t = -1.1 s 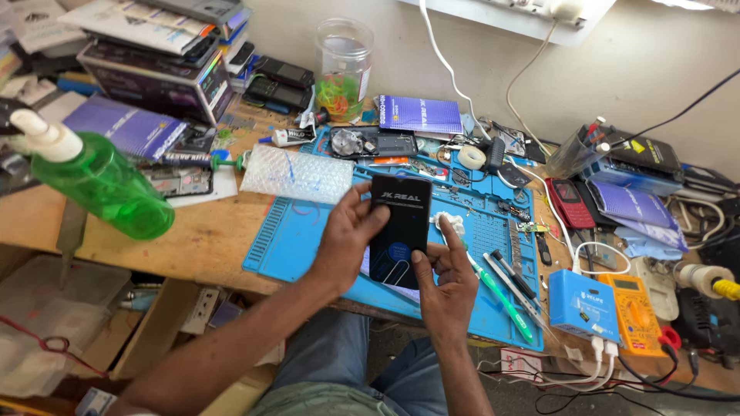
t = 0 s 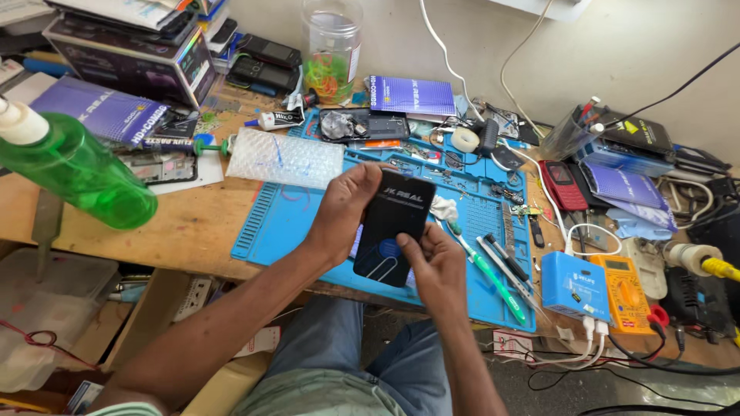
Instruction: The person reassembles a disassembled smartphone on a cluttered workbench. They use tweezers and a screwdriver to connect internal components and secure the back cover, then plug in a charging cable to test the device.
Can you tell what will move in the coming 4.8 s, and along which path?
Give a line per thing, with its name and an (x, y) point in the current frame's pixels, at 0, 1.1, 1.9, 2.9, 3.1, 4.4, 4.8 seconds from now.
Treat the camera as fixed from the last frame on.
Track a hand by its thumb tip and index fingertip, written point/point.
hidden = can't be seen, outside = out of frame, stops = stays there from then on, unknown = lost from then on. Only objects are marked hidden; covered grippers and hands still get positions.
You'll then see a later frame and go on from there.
black smartphone: (394, 229) (417, 261) (492, 180) (366, 191) (367, 207) (339, 197) (340, 198)
white charging cable: (543, 363) (556, 362) (489, 388) (451, 379) (444, 377) (483, 341) (478, 356)
left hand: (382, 181)/(394, 184) (429, 301)/(444, 282) (505, 234)/(497, 232) (361, 212)/(378, 202) (359, 213)/(374, 208) (336, 206)/(342, 200) (335, 208)/(341, 201)
right hand: (398, 238)/(399, 226) (521, 354)/(529, 353) outside unknown

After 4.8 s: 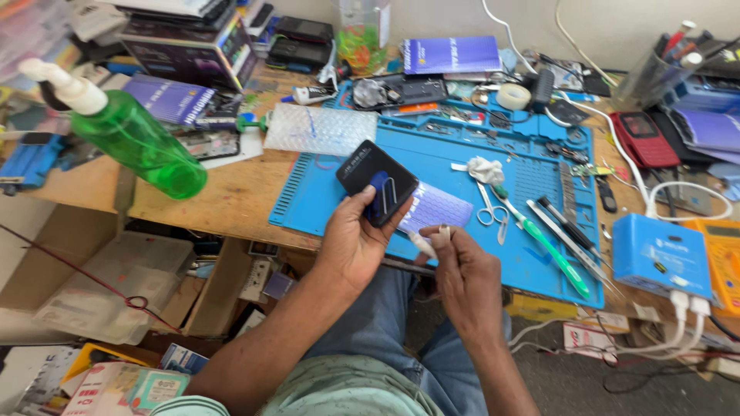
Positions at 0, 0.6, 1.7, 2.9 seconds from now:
black smartphone: (377, 183) (379, 184) (422, 189) (422, 206)
white charging cable: (518, 337) (519, 342) (435, 343) (430, 281)
left hand: (367, 187)/(373, 181) (371, 190)/(384, 184) (412, 210)/(423, 186) outside
right hand: (434, 236)/(426, 230) (417, 230)/(424, 212) (458, 248)/(468, 225) (466, 210)/(480, 192)

